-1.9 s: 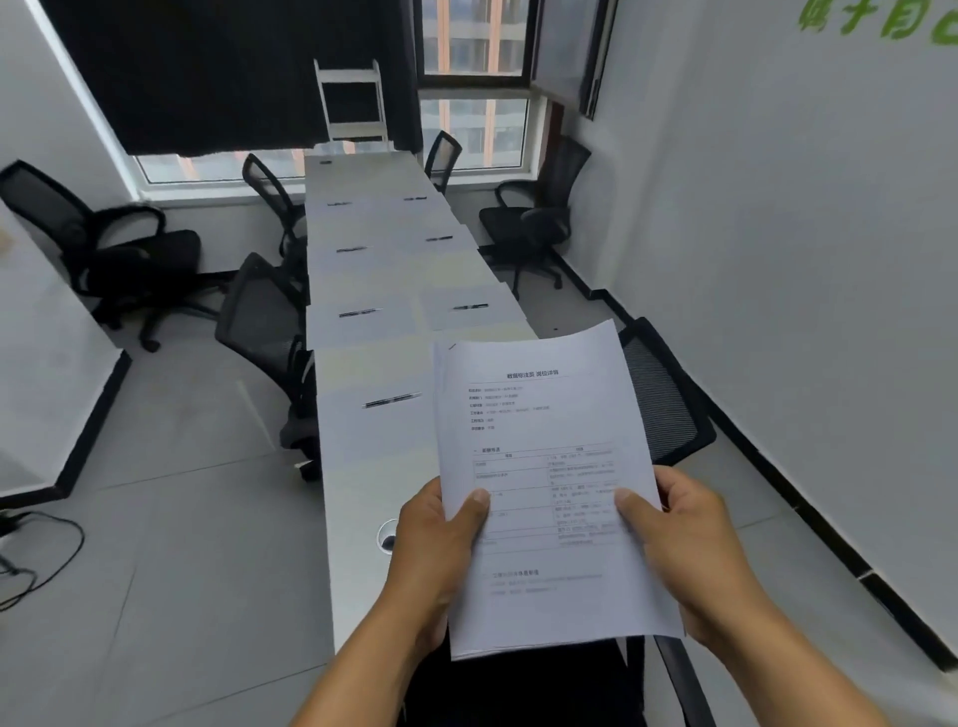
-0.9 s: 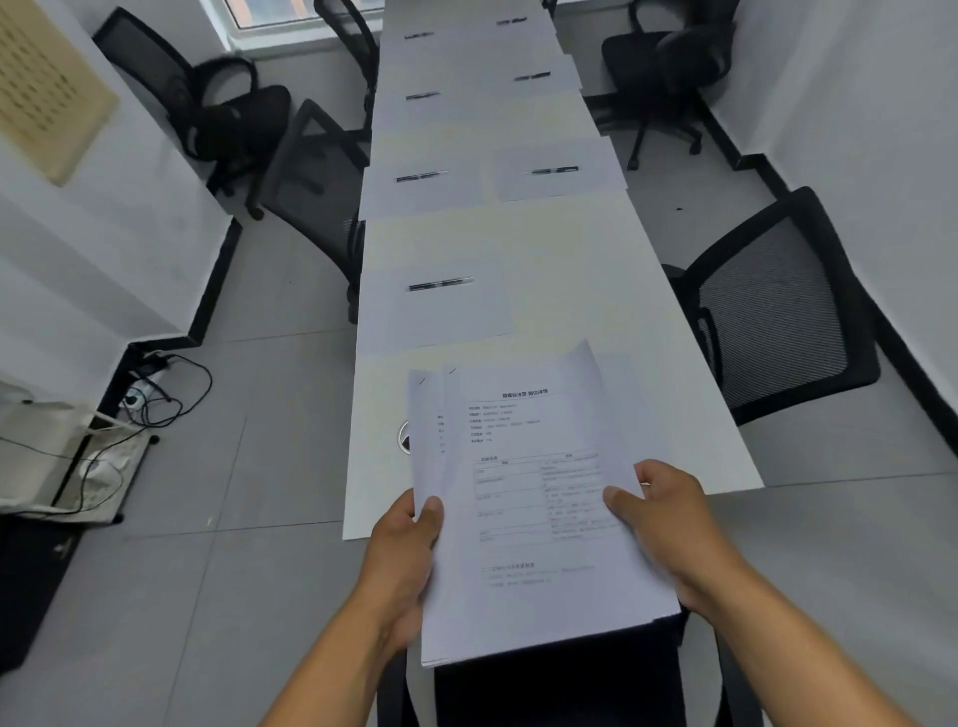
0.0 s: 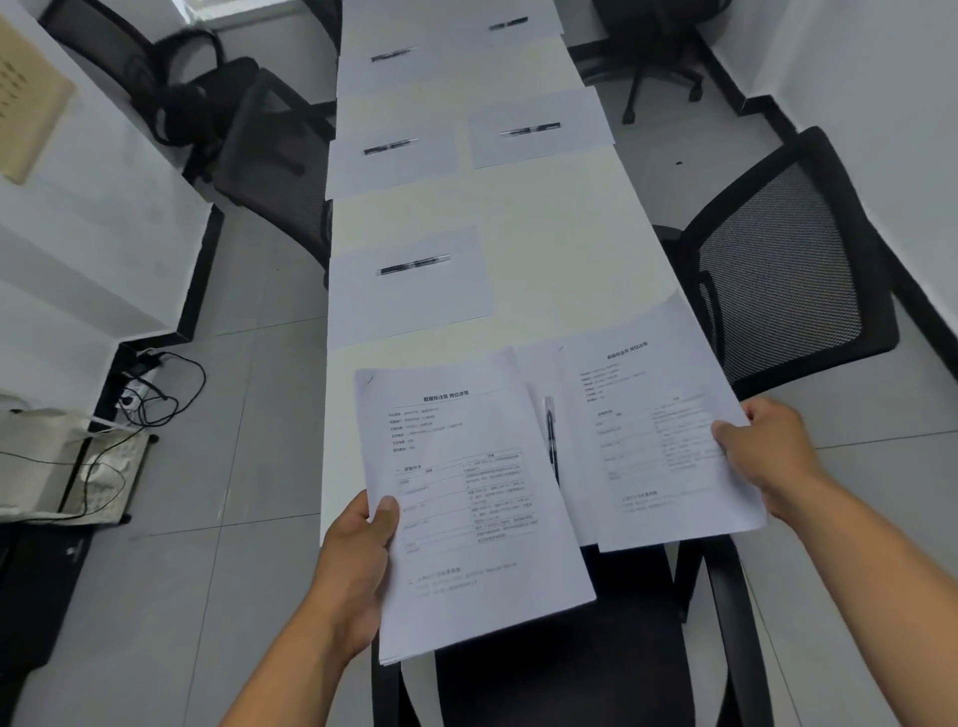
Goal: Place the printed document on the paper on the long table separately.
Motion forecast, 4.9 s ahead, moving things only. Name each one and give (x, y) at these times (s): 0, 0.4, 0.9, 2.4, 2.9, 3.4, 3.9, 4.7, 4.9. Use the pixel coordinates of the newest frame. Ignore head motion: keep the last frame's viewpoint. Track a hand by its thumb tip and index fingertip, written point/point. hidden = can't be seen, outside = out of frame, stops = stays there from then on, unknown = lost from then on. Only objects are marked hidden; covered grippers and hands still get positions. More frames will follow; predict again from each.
stack of printed documents: (464, 502) (487, 500) (512, 485) (360, 529) outside outside outside outside outside
left hand: (386, 502)/(409, 489) (408, 496)/(430, 483) (431, 477)/(452, 465) (223, 540)/(270, 515) outside outside outside outside outside
right hand: (722, 425)/(720, 427) (711, 420)/(706, 412) (711, 426)/(708, 419) (435, 485)/(458, 491) outside outside outside outside outside

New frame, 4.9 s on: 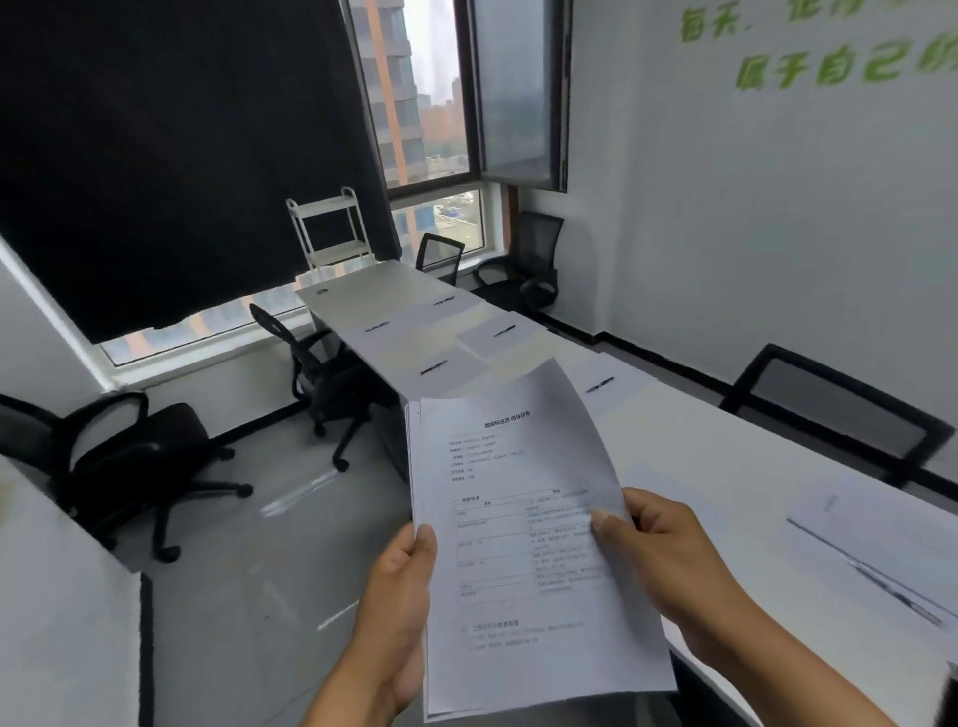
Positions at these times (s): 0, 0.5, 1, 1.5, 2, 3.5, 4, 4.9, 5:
stack of printed documents: (530, 543) (554, 492) (581, 503) (590, 506) (584, 514) (604, 509) (616, 482) (474, 440) (450, 435)
printed document: hidden hidden hidden hidden (619, 559) (704, 593) (707, 586) stops
left hand: (427, 533)/(456, 526) (490, 467)/(511, 471) (534, 476)/(550, 486) (554, 473)/(568, 485) (553, 475)/(566, 487) (568, 470)/(580, 480) (572, 447)/(586, 457) (432, 419)/(449, 424) (411, 413)/(428, 417)
right hand: (599, 511)/(578, 523) (608, 483)/(596, 488) (629, 506)/(615, 507) (631, 528)/(621, 524) (663, 553)/(656, 559) (736, 582)/(748, 584) (667, 492)/(667, 508) (517, 440)/(514, 448) (491, 434)/(489, 442)

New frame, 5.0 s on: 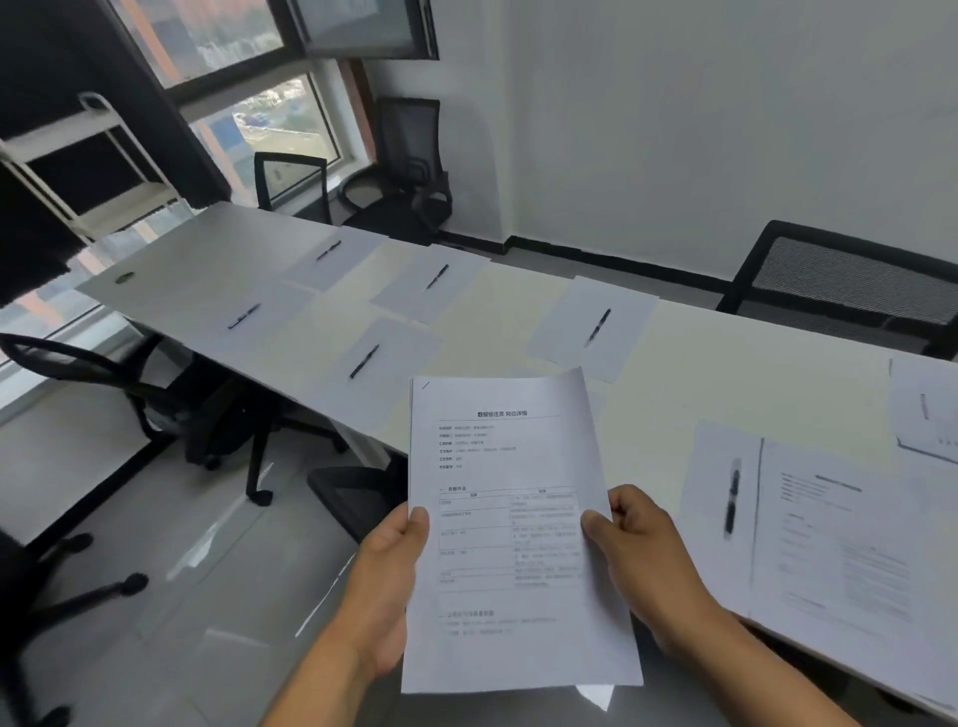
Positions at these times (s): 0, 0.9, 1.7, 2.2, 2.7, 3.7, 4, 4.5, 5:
stack of printed documents: (513, 535) (465, 437) (479, 434) (472, 439) (463, 437) (489, 438) (495, 440) (505, 436) (497, 426)
printed document: hidden hidden hidden (545, 481) (617, 494) (612, 500) (616, 499) (620, 477) (620, 477)
left hand: (422, 516)/(451, 507) (398, 410)/(424, 408) (434, 403)/(452, 411) (438, 402)/(457, 410) (422, 402)/(440, 410) (445, 401)/(462, 410) (450, 402)/(468, 411) (458, 397)/(476, 406) (444, 393)/(465, 400)
right hand: (588, 513)/(591, 527) (525, 428)/(534, 449) (530, 439)/(525, 450) (577, 459)/(572, 464) (648, 474)/(646, 480) (638, 478)/(636, 484) (633, 474)/(635, 482) (638, 458)/(645, 457) (554, 408)/(566, 428)

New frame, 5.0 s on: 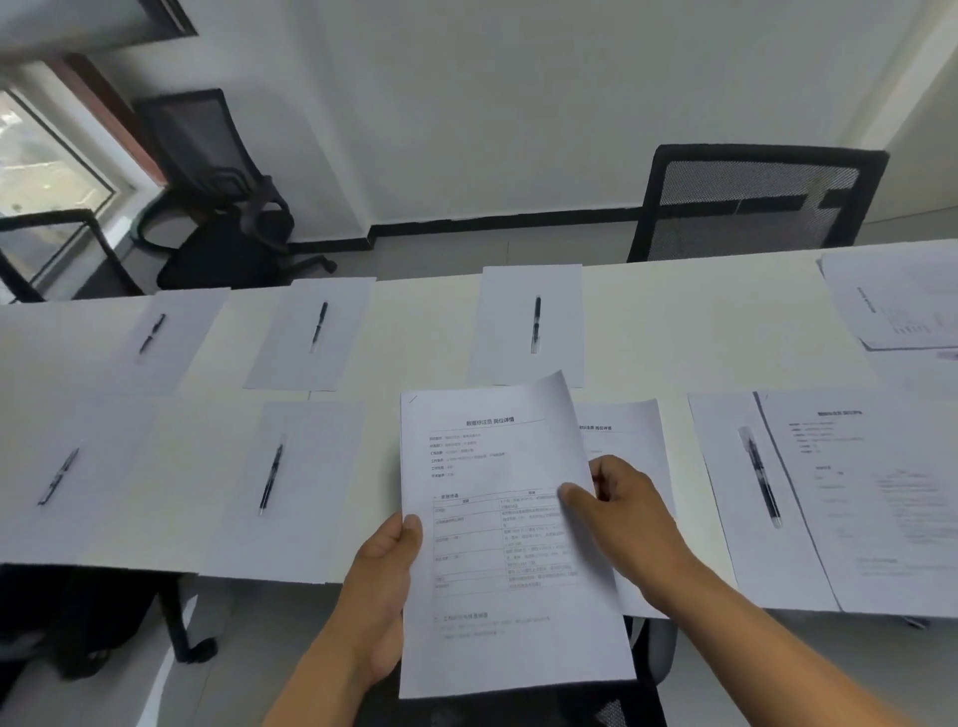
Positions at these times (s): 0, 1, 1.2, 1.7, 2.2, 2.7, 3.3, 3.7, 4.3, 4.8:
stack of printed documents: (506, 537) (25, 716) outside (1, 590) (146, 481) (224, 492) (230, 489) (219, 490) (187, 510) (190, 515)
printed document: hidden hidden hidden hidden hidden hidden hidden (302, 508) (348, 496) (385, 498)
left hand: (416, 520)/(445, 514) outside outside outside (60, 469)/(102, 463) (166, 476)/(195, 468) (176, 473)/(203, 466) (167, 474)/(193, 466) (141, 490)/(167, 481) (124, 505)/(151, 496)
right hand: (566, 483)/(590, 502) (109, 646)/(120, 648) (22, 660)/(33, 659) (75, 530)/(81, 536) (209, 437)/(205, 451) (281, 466)/(275, 477) (279, 457)/(299, 479) (286, 460)/(288, 486) (333, 457)/(329, 469) (373, 457)/(372, 464)

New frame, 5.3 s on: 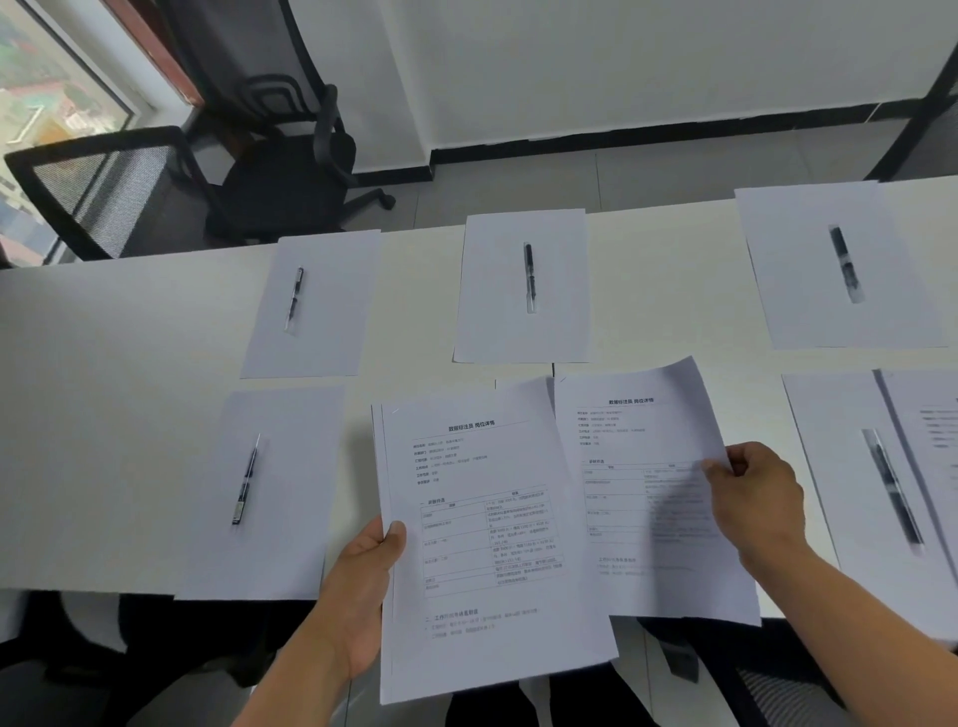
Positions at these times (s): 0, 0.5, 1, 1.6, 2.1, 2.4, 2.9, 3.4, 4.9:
stack of printed documents: (488, 540) (497, 533) (506, 520) (457, 541) (356, 544) (266, 548) (192, 557) (155, 567) (159, 568)
printed document: (654, 492) (657, 491) (670, 480) stops
printed document: hidden hidden hidden hidden hidden hidden hidden (279, 524) (341, 492)
left hand: (402, 531)/(422, 511) (410, 524)/(431, 506) (412, 509)/(435, 490) (341, 539)/(374, 511) (237, 542)/(272, 513) (165, 536)/(205, 514) (114, 546)/(150, 528) (97, 556)/(130, 539) (70, 566)/(105, 543)
right hand: (715, 460)/(716, 464) (709, 468)/(721, 459) (635, 456)/(630, 480) (545, 476)/(576, 502) (439, 480)/(452, 502) (344, 493)/(356, 514) (264, 513)/(267, 530) (312, 497)/(314, 512) (373, 476)/(406, 465)

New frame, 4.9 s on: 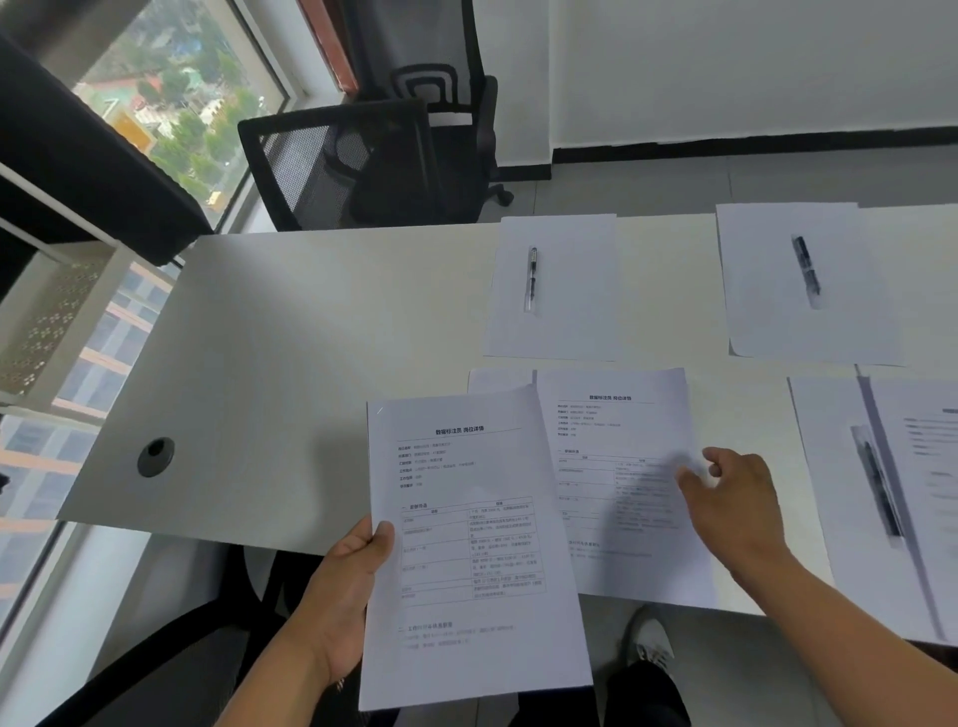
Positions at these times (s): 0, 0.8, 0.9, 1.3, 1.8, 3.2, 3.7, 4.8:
stack of printed documents: (470, 544) (695, 457) (751, 438) outside hidden hidden hidden hidden
left hand: (388, 532)/(409, 511) (586, 411)/(614, 394) (635, 385)/(669, 373) (921, 251)/outside unknown
right hand: (681, 468)/(703, 460) (795, 421)/(774, 455) (860, 410)/(830, 438) outside unknown

